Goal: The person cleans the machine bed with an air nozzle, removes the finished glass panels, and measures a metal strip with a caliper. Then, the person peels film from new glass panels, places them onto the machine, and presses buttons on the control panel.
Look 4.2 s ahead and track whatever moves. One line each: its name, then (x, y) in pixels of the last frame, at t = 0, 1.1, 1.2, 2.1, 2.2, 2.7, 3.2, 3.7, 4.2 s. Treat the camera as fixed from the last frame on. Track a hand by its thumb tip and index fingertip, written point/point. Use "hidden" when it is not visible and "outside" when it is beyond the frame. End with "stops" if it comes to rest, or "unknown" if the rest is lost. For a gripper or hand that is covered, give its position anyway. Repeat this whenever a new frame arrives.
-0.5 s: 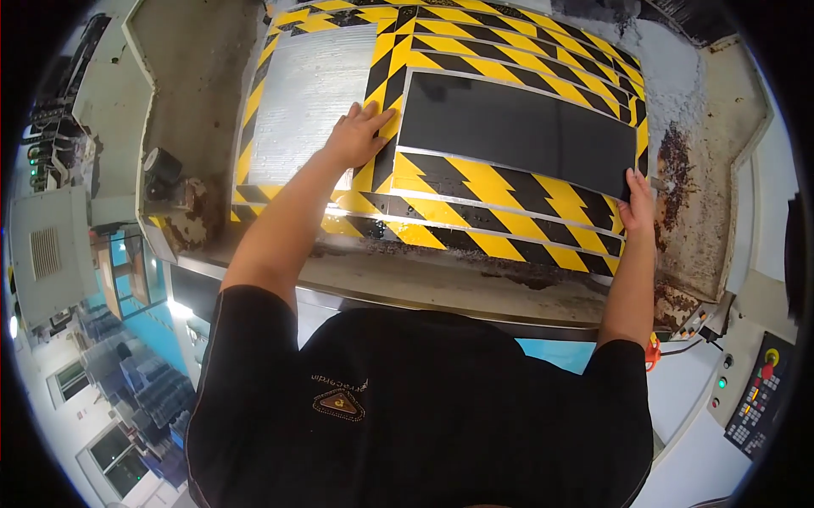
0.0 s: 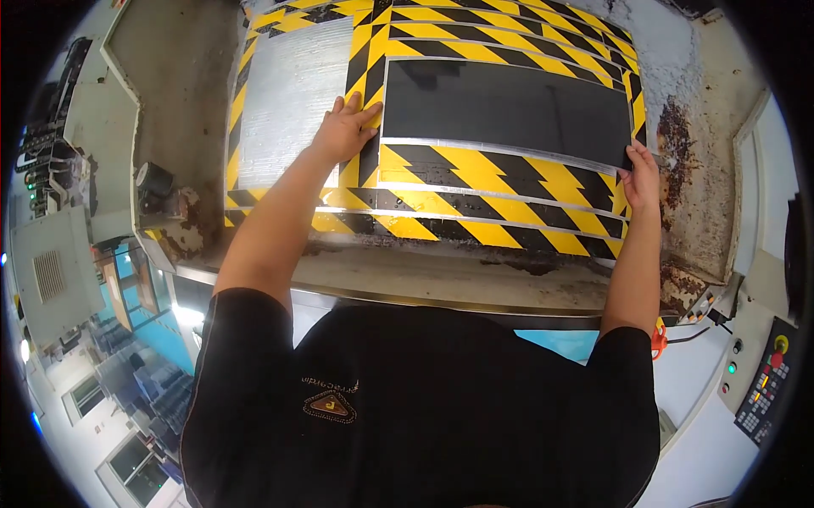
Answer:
right hand: (631, 145)/(629, 140) (626, 146)/(626, 141) (622, 147)/(623, 141) (620, 151)/(626, 142) (647, 156)/(656, 148) (711, 279)/(722, 292) (699, 281)/(716, 291) (693, 279)/(712, 290) (691, 290)/(710, 299)

